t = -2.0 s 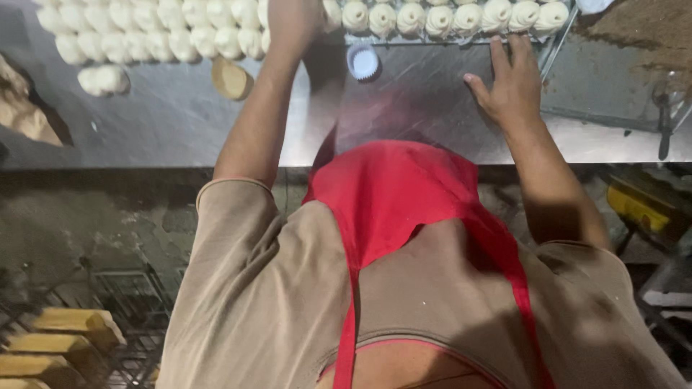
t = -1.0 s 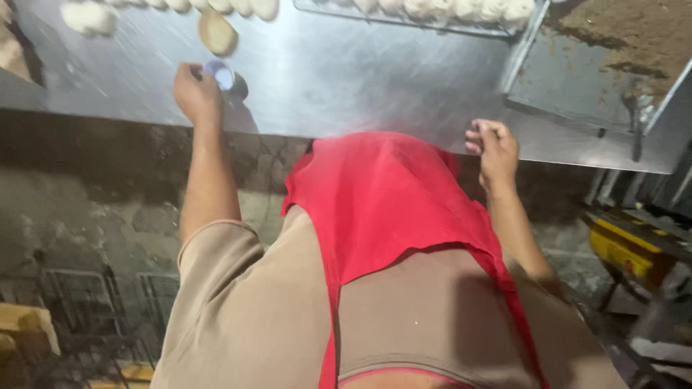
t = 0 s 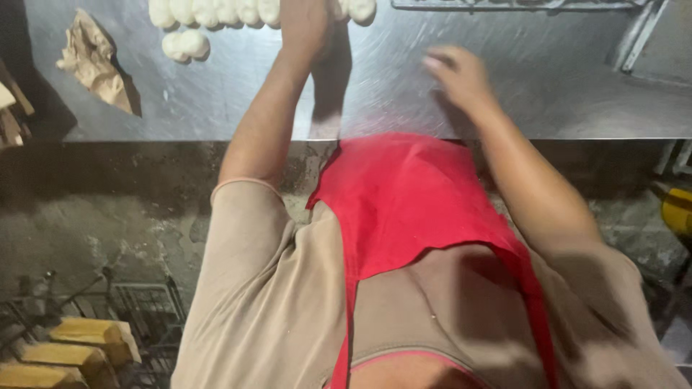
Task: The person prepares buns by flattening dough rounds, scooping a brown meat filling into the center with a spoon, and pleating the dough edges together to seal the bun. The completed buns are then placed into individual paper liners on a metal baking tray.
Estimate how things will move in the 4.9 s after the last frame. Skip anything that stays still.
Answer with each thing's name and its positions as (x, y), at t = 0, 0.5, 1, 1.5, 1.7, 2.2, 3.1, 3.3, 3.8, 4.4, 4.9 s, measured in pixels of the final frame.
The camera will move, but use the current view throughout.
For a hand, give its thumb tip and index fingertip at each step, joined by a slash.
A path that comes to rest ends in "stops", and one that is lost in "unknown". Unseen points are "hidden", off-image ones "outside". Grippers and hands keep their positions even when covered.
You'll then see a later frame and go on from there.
white dough piece: hidden hidden (452, 73) (442, 71) (438, 71) (429, 70) (432, 53) (424, 57) (538, 3) stops
white dough piece: hidden outside (504, 93) (508, 62) (510, 49) (478, 83) (506, 53) (482, 63) outside stops
white dough piece: hidden hidden hidden hidden hidden hidden hidden hidden hidden outside (487, 63)
right hand: (434, 67)/(437, 56) (372, 9)/outside (475, 99)/(483, 87) (438, 68)/(468, 22) (435, 69)/(462, 20) (440, 93)/(444, 63) (498, 74)/(517, 47) (483, 69)/(488, 51) (465, 33)/(475, 16) outside (467, 77)/(474, 64)

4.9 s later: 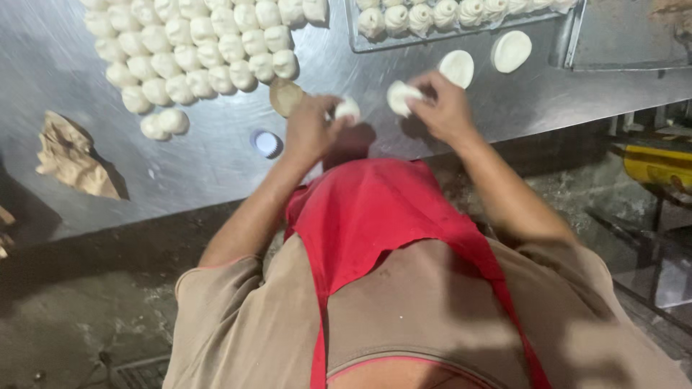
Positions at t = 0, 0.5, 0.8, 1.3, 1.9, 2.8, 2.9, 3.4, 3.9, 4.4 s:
white dough piece: (346, 111) hidden hidden hidden (306, 129) hidden hidden (341, 56) stops
white dough piece: (404, 98) hidden hidden hidden (363, 140) (389, 32) stops
white dough piece: hidden hidden hidden hidden hidden outside outside (379, 58) (374, 84) (369, 105)
left hand: (343, 117)/(337, 104) (338, 101)/(321, 69) (346, 94)/(322, 62) (345, 88)/(319, 56) (307, 124)/(295, 122) (286, 0)/outside (291, 3)/outside (303, 71)/(298, 63) (327, 92)/(312, 65) (341, 84)/(312, 49)
right hand: (406, 100)/(410, 88) (351, 112)/(358, 69) (347, 106)/(354, 62) (348, 110)/(351, 70) (358, 122)/(360, 114) (302, 2)/outside (308, 1)/outside (371, 68)/(377, 59) (364, 103)/(374, 62) (345, 105)/(351, 56)

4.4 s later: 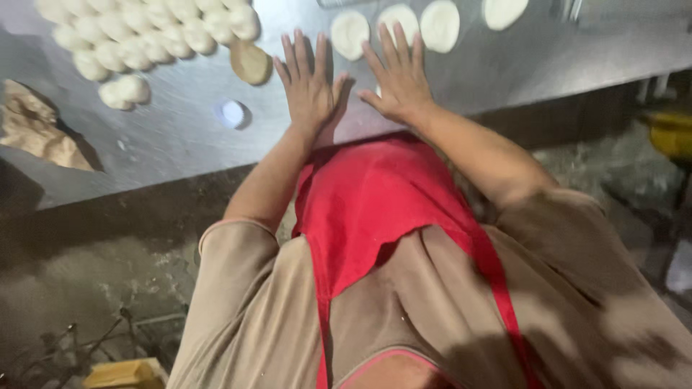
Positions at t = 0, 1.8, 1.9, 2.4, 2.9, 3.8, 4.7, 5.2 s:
white dough piece: (381, 92) (499, 58) stops
white dough piece: hidden hidden hidden (270, 12) hidden hidden (334, 87) (334, 87)
white dough piece: hidden outside outside outside (387, 87) (374, 85) (401, 65) (323, 65)
left hand: (352, 67)/(321, 26) outside outside (261, 26)/(249, 15) (315, 88)/(295, 55) (334, 81)/(304, 45) (317, 45)/(308, 32) outside
right hand: (354, 91)/(365, 36) outside outside (330, 1)/outside (367, 84)/(377, 43) (356, 95)/(360, 42) (401, 61)/(410, 45) outside

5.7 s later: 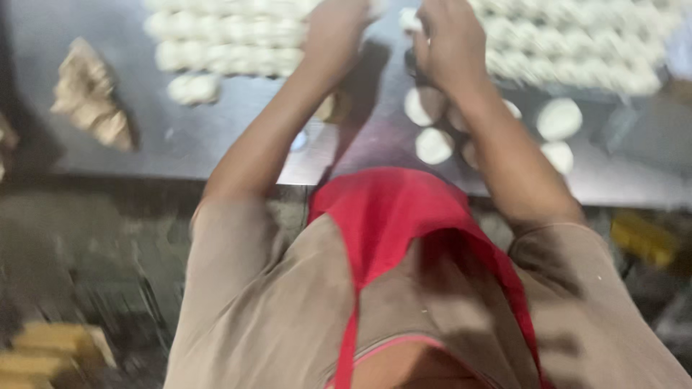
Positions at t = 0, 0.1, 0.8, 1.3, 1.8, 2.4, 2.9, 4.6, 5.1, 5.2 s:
white dough piece: (373, 9) (363, 78) hidden hidden hidden (361, 120) (380, 104) (452, 106) stops
white dough piece: (411, 21) (462, 83) (543, 144) (525, 145) (537, 139) (538, 148) (410, 113) (357, 105) stops
left hand: (369, 31)/(360, 26) (368, 87)/(356, 76) (343, 92)/(331, 78) (359, 94)/(329, 64) (348, 80)/(329, 74) (359, 112)/(350, 105) (369, 111)/(369, 86) (456, 103)/(456, 90) stops
right hand: (430, 49)/(438, 34) (474, 98)/(481, 86) (566, 138)/(579, 132) (537, 109)/(588, 100) (553, 123)/(592, 110) (530, 152)/(540, 143) (424, 111)/(426, 96) unknown

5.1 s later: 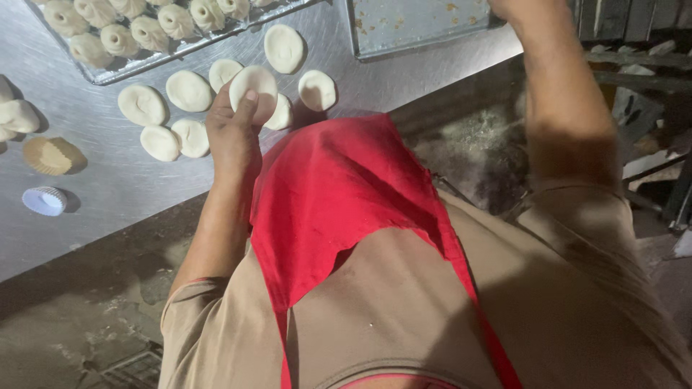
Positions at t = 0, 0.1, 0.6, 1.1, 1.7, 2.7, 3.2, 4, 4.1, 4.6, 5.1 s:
white dough piece: (253, 94) (256, 93) (256, 89) (262, 83) outside (321, 25) (313, 78) (220, 136) (213, 133) (206, 131) (204, 127)
metal spoon: hidden hidden outside outside outside outside (507, 4) stops
scoop of brown meat filling: hidden hidden hidden hidden outside (326, 22) (317, 75) (220, 143) (211, 138) (203, 139) (198, 131)
left hand: (252, 92)/(251, 71) (253, 92)/(250, 69) (252, 86)/(253, 68) (257, 77)/(262, 64) outside (331, 32)/outside (309, 87)/(308, 33) (224, 150)/(193, 113) (219, 140)/(171, 99) (216, 130)/(136, 97) (209, 122)/(118, 91)

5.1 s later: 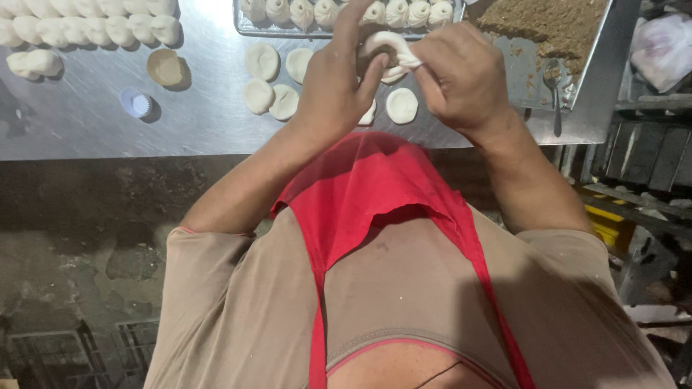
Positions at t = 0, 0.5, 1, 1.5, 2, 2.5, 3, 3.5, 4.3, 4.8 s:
white dough piece: (389, 56) (404, 54) (402, 40) (399, 59) (396, 57) (380, 36) (377, 52) (370, 59) (367, 67) (368, 69)
left hand: (385, 58)/outside (391, 52)/outside (397, 40)/(387, 18) (389, 57)/(382, 13) (390, 50)/(391, 3) (344, 14)/(365, 11) (358, 6)/(365, 27) (370, 42)/(361, 35) (357, 52)/(361, 35) (372, 61)/(365, 36)
right hand: (414, 61)/(413, 47) (420, 53)/(423, 42) (428, 53)/(425, 32) (415, 61)/(416, 43) (404, 70)/(413, 55) (391, 40)/(396, 24) (396, 54)/(399, 16) (397, 63)/(392, 41) (397, 71)/(401, 49) (397, 76)/(389, 52)

